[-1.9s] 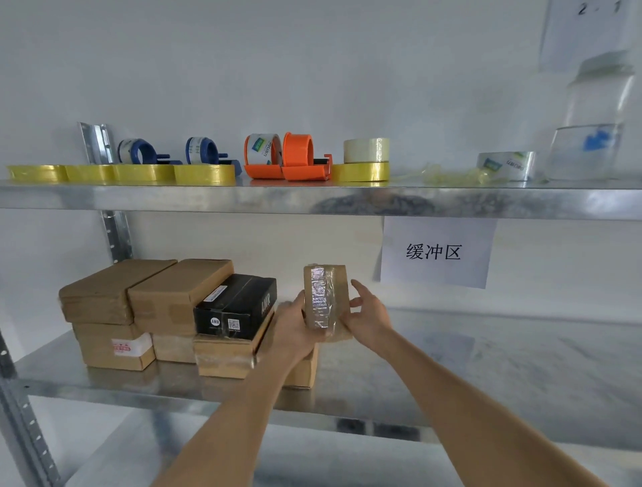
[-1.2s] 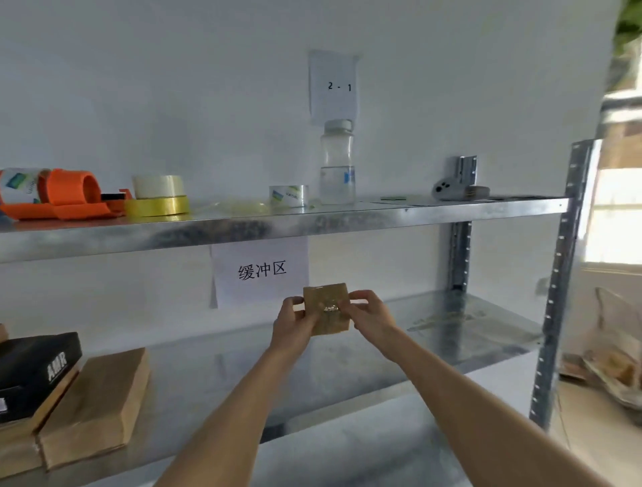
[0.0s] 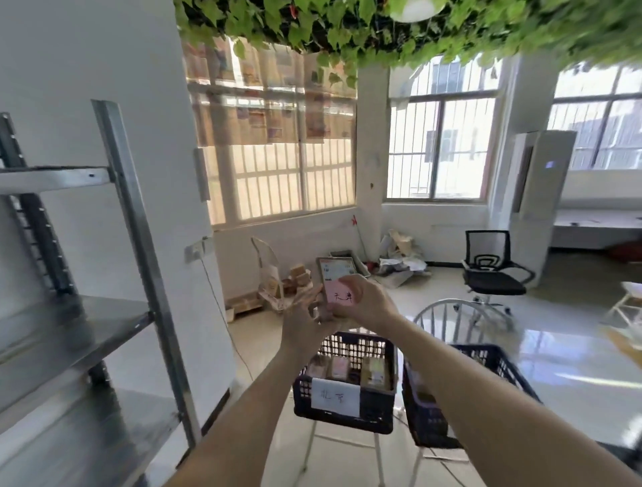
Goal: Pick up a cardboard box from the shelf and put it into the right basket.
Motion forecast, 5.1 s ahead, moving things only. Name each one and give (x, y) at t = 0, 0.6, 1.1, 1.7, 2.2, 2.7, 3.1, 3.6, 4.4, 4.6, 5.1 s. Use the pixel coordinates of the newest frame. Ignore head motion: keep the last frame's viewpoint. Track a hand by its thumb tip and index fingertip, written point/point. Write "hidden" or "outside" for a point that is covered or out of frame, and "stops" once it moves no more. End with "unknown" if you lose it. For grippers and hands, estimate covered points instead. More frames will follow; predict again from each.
small brown cardboard box with pink note: (338, 287) (401, 262) (422, 268) (458, 293) (453, 325) (454, 353) (466, 368) (467, 373) (473, 389) (474, 392) (478, 406)
left hand: (349, 323)/(333, 288) (402, 293)/(391, 267) (410, 289)/(403, 272) (446, 310)/(438, 299) (436, 338)/(429, 328) (435, 357)/(431, 347) (453, 371)/(447, 358) (458, 377)/(451, 366) (465, 395)/(454, 382) (465, 398)/(454, 383) (469, 413)/(457, 399)
right hand: (324, 307)/(339, 281) (397, 282)/(410, 262) (420, 288)/(431, 270) (454, 311)/(460, 299) (449, 339)/(452, 330) (453, 367)/(454, 357) (474, 385)/(466, 367) (476, 392)/(469, 369) (484, 404)/(472, 385) (486, 405)/(472, 388) (490, 413)/(479, 399)

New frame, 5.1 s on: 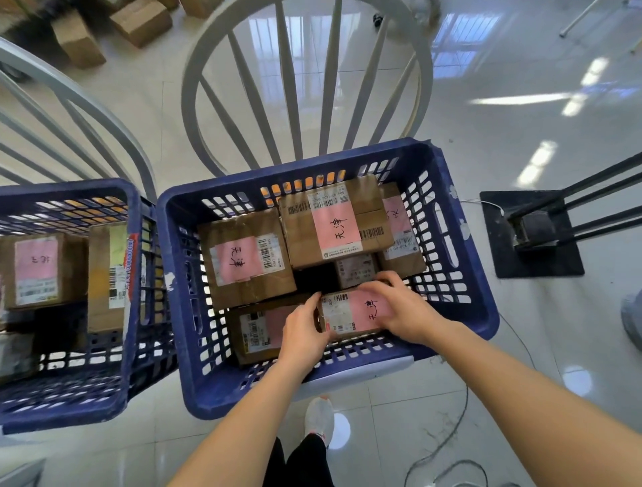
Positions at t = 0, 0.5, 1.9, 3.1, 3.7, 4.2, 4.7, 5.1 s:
small brown cardboard box with pink note: (355, 312) (360, 313) (369, 439) hidden hidden hidden hidden hidden
left hand: (335, 331)/(317, 289) (344, 328)/(336, 302) (86, 288)/(43, 195) unknown
right hand: (378, 322)/(360, 287) (378, 318)/(366, 294) (230, 234)/(237, 156) unknown

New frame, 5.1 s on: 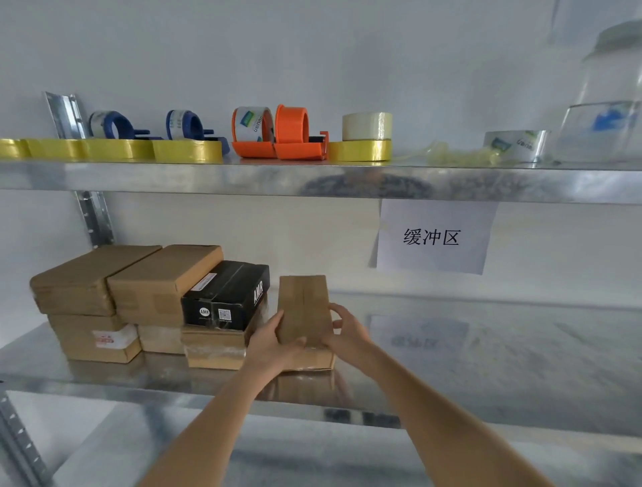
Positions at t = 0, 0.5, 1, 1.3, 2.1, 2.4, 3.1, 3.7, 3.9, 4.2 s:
long brown cardboard box with blue note: (305, 321) (366, 295) (456, 295) (515, 291) outside outside hidden hidden hidden hidden
left hand: (306, 342)/(289, 312) (364, 324)/(341, 291) (460, 293)/(423, 279) (512, 265)/(477, 287) outside outside unknown
right hand: (322, 338)/(327, 304) (381, 319)/(394, 290) (473, 280)/(480, 284) (546, 275)/(543, 283) outside outside unknown

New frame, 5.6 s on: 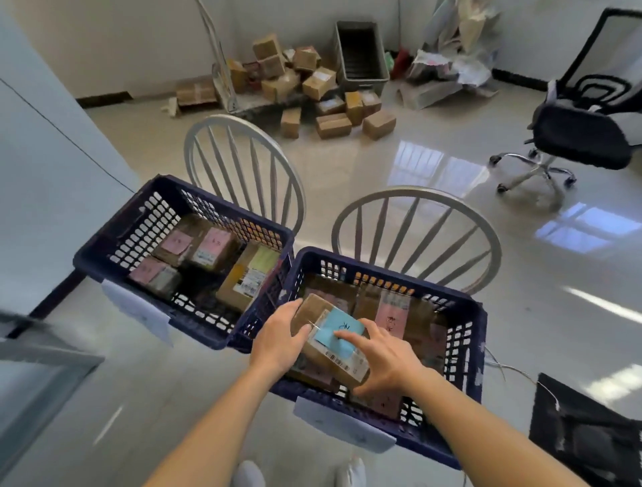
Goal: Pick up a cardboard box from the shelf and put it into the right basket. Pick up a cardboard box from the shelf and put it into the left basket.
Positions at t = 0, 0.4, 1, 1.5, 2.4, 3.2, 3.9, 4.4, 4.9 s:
long brown cardboard box with blue note: (334, 339) (327, 364) (318, 364) (324, 365) (317, 365) hidden hidden hidden hidden
left hand: (309, 323)/(299, 297) (300, 333)/(293, 310) (308, 368)/(303, 334) (299, 373)/(302, 334) (298, 342)/(288, 294) unknown
right hand: (350, 388)/(334, 327) (349, 403)/(326, 353) (334, 397)/(313, 352) (348, 392)/(342, 346) (339, 347)/(334, 301) unknown

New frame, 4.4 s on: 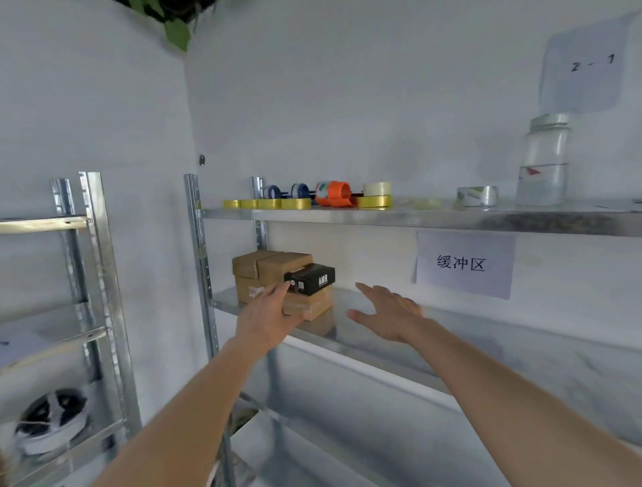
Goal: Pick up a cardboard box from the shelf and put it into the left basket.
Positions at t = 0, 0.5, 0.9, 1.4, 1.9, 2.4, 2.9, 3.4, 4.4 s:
black cardboard box with pink note: (310, 278) (310, 278) (310, 278) (312, 277) (322, 276) (360, 277) (404, 291) (454, 312) (620, 396)
left hand: (306, 309)/(290, 279) (293, 288)/(283, 270) (299, 281)/(293, 269) (306, 275)/(304, 275) (313, 275)/(309, 268) (350, 293)/(337, 262) (395, 279)/(385, 278) (442, 320)/(439, 295) (590, 445)/(580, 366)
right hand: (348, 308)/(358, 280) (314, 287)/(326, 272) (306, 277)/(318, 268) (311, 271)/(319, 270) (323, 273)/(327, 269) (362, 283)/(373, 267) (402, 287)/(419, 281) (463, 323)/(466, 300) (630, 437)/outside

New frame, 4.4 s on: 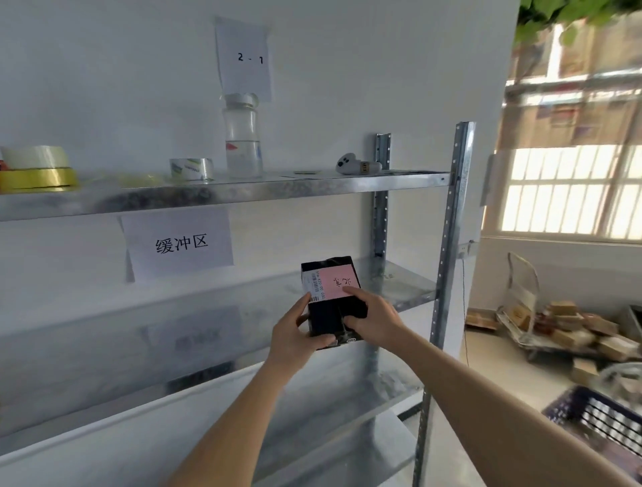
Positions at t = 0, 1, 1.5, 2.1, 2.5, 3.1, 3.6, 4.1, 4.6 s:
black cardboard box with pink note: (334, 300) outside outside outside (638, 456) (618, 477) (617, 481) outside outside
left hand: (336, 340)/(314, 293) outside outside (639, 403)/(627, 388) (613, 421)/(602, 409) (603, 434)/(593, 423) (606, 441)/(596, 430) (605, 451)/(594, 440) (593, 476)/(604, 460)
right hand: (348, 322)/(343, 288) outside outside outside outside/(639, 449) outside/(614, 465) outside/(614, 468) outside/(613, 472) outside/(623, 476)

